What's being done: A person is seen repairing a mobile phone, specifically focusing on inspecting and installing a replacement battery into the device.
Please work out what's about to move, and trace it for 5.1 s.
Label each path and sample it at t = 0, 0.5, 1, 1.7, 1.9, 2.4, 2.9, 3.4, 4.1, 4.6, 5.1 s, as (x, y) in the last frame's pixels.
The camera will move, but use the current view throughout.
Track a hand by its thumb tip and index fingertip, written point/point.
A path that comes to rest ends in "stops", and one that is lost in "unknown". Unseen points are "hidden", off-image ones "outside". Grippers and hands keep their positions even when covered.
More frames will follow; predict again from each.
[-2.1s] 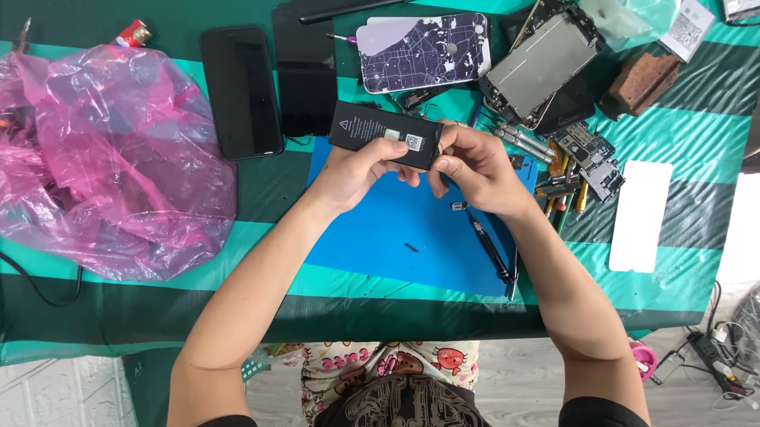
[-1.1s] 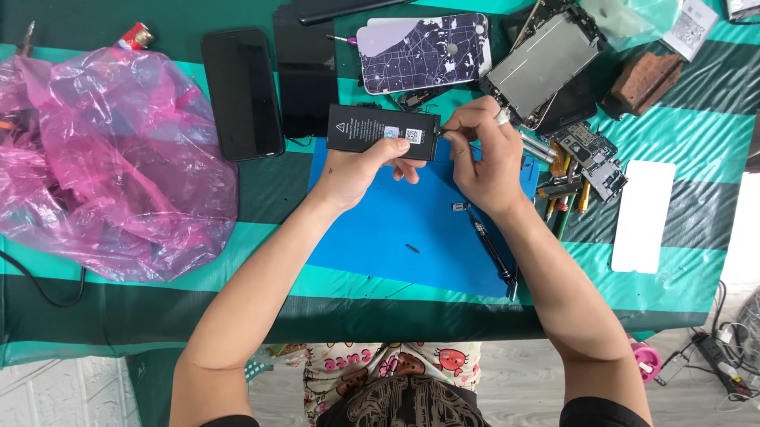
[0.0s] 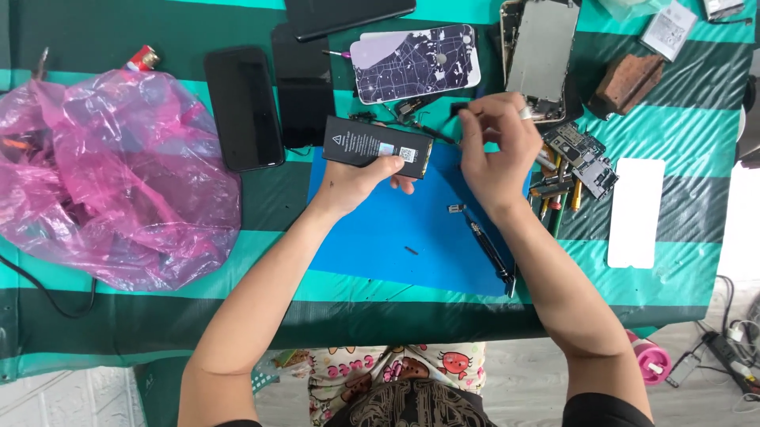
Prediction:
black phone battery: (378, 147) (374, 143) (375, 143) (376, 145) (376, 145) (367, 135) (353, 125) (342, 118) (353, 110) stops
black tape scrap: (458, 109) (470, 116) hidden hidden hidden (466, 137) (453, 151) (473, 110) (454, 100) (419, 137) (429, 146)
left hand: (404, 161)/(408, 175) (404, 151)/(405, 149) (409, 152)/(410, 147) (416, 152)/(414, 148) (416, 152)/(414, 148) (398, 142)/(406, 149) (372, 125)/(388, 142) (369, 115)/(357, 87) (357, 113)/(328, 74) (410, 136)/(416, 124) (407, 133)/(405, 140)
right hand: (468, 109)/(467, 111) (469, 114)/(466, 105) (470, 126)/(471, 134) (473, 139)/(465, 143) (470, 140)/(461, 142) (469, 140)/(460, 137) (463, 142)/(455, 143) (481, 112)/(479, 111) (464, 115)/(452, 114) (438, 143)/(420, 149) (421, 148)/(415, 141)

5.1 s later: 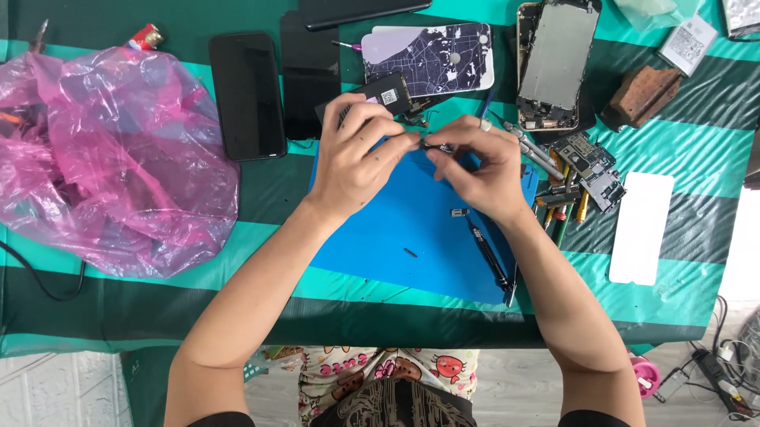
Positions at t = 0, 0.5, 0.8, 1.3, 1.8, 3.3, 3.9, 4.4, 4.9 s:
black tape scrap: (439, 147) (446, 137) (472, 119) (462, 113) (462, 117) (425, 148) (441, 141) stops
left hand: (417, 133)/(415, 139) (414, 132)/(421, 145) (398, 119)/(403, 124) (417, 136)/(412, 120) (408, 128)/(410, 117) (436, 164)/(420, 162) (429, 157)/(421, 156) (432, 165)/(424, 168) (434, 166)/(422, 169)
right hand: (431, 149)/(424, 141) (428, 152)/(440, 123) (459, 126)/(480, 82) (458, 117)/(475, 115) (469, 116)/(461, 108) (442, 145)/(442, 111) (441, 145)/(448, 116) (438, 143)/(448, 113) (442, 143)/(445, 120)

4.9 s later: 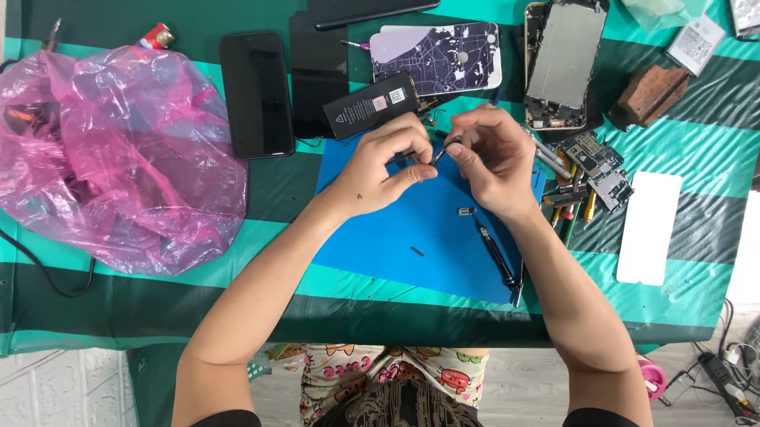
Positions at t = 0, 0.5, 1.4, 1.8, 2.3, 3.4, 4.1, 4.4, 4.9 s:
black phone battery: (370, 104) (370, 104) (370, 104) (370, 104) (370, 104) (374, 99) (397, 118) (394, 121) (397, 126)
black tape scrap: (450, 142) (446, 142) (411, 176) stops
thin black plastic strip: (448, 137) (448, 137) (448, 137) (448, 137) (448, 137) (448, 137) (460, 120) (454, 121) (451, 128)
left hand: (440, 165)/(429, 168) (429, 148)/(425, 148) (403, 121)/(402, 116) (404, 129)/(406, 114) (372, 121)/(406, 97) (399, 116)/(374, 72) (420, 130)/(426, 103) (418, 129)/(428, 105) (416, 128)/(434, 115)
right hand: (448, 142)/(452, 120) (447, 145)/(445, 129) (403, 195)/(400, 171) (424, 184)/(422, 178) (412, 185)/(425, 173) (466, 122)/(461, 119) (450, 136)/(454, 123) (445, 139)/(450, 124) (444, 141)/(448, 133)

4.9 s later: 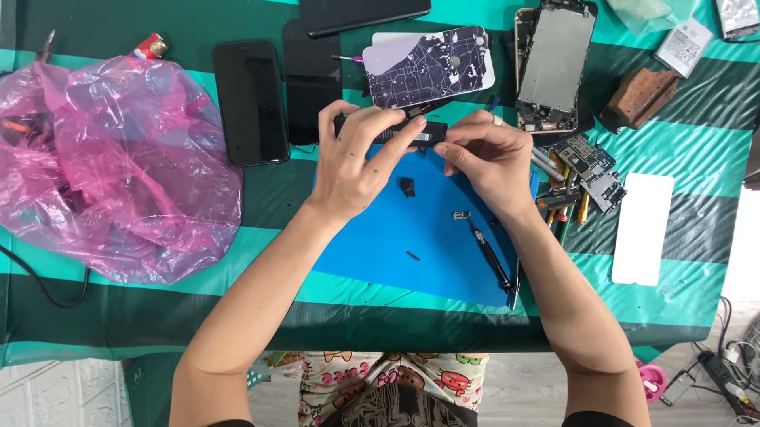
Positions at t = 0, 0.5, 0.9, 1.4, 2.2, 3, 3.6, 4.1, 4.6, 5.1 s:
thin black plastic strip: (445, 133) (449, 132) (449, 128) (443, 120) (454, 114) (445, 122) stops
left hand: (410, 133)/(427, 120) (414, 136)/(429, 120) (420, 143)/(425, 111) (417, 137)/(415, 98) (414, 132)/(410, 97) (417, 137)/(418, 104) (413, 137)/(418, 103) (413, 138)/(416, 101) (412, 137)/(417, 104) (412, 139)/(421, 109)
right hand: (438, 145)/(442, 137) (440, 146)/(446, 136) (464, 126)/(452, 127) (447, 139)/(446, 124) (449, 133)/(452, 119) (438, 141)/(443, 124) (437, 144)/(440, 123) (438, 137)/(437, 121) (437, 140)/(436, 124) (434, 145)/(437, 129)

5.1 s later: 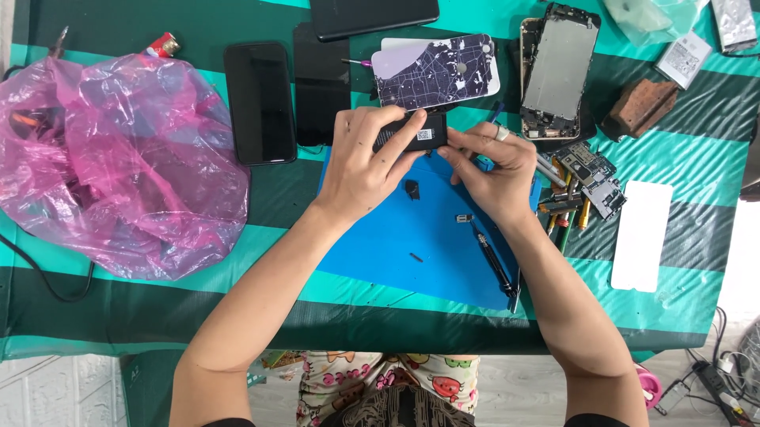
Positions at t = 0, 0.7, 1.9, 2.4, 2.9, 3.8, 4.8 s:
left hand: (418, 143)/(428, 113) (421, 143)/(430, 112) (414, 145)/(435, 145) (416, 151)/(430, 160) (423, 145)/(424, 143) (424, 148)/(420, 137) (425, 151)/(421, 137)

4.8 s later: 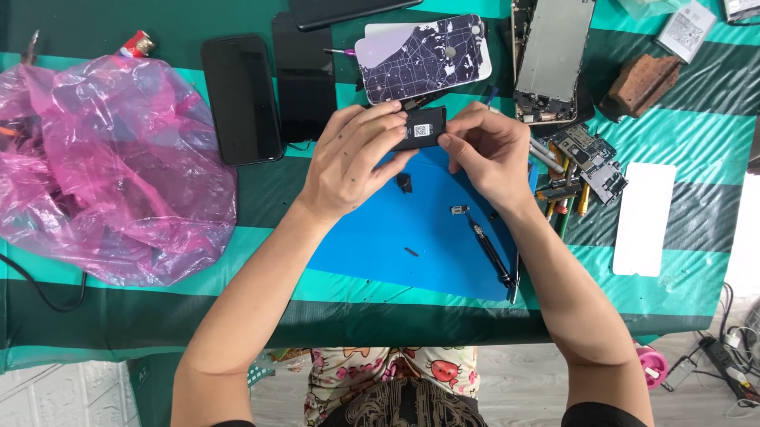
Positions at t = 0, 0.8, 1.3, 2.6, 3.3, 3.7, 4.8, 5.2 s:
black phone battery: (397, 130) (394, 130) (388, 127) (392, 127) (399, 138) (396, 142) (372, 129) (369, 128)
gold phone housing: (546, 113) (546, 113) (546, 113) (546, 113) (528, 57) (468, 68) (459, 92) (448, 126)
left hand: (414, 143)/(408, 129) (419, 139)/(401, 109) (410, 135)/(386, 100) (418, 147)/(385, 106) (423, 154)/(388, 110) (396, 128)/(382, 103) (371, 111)/(348, 84) (367, 114)/(343, 91)
right hand: (439, 136)/(441, 135) (436, 133)/(435, 123) (478, 108)/(469, 100) (459, 113)/(503, 60) (491, 101)/(574, 55) (443, 131)/(520, 56) (470, 110)/(524, 47) (462, 113)/(495, 72)

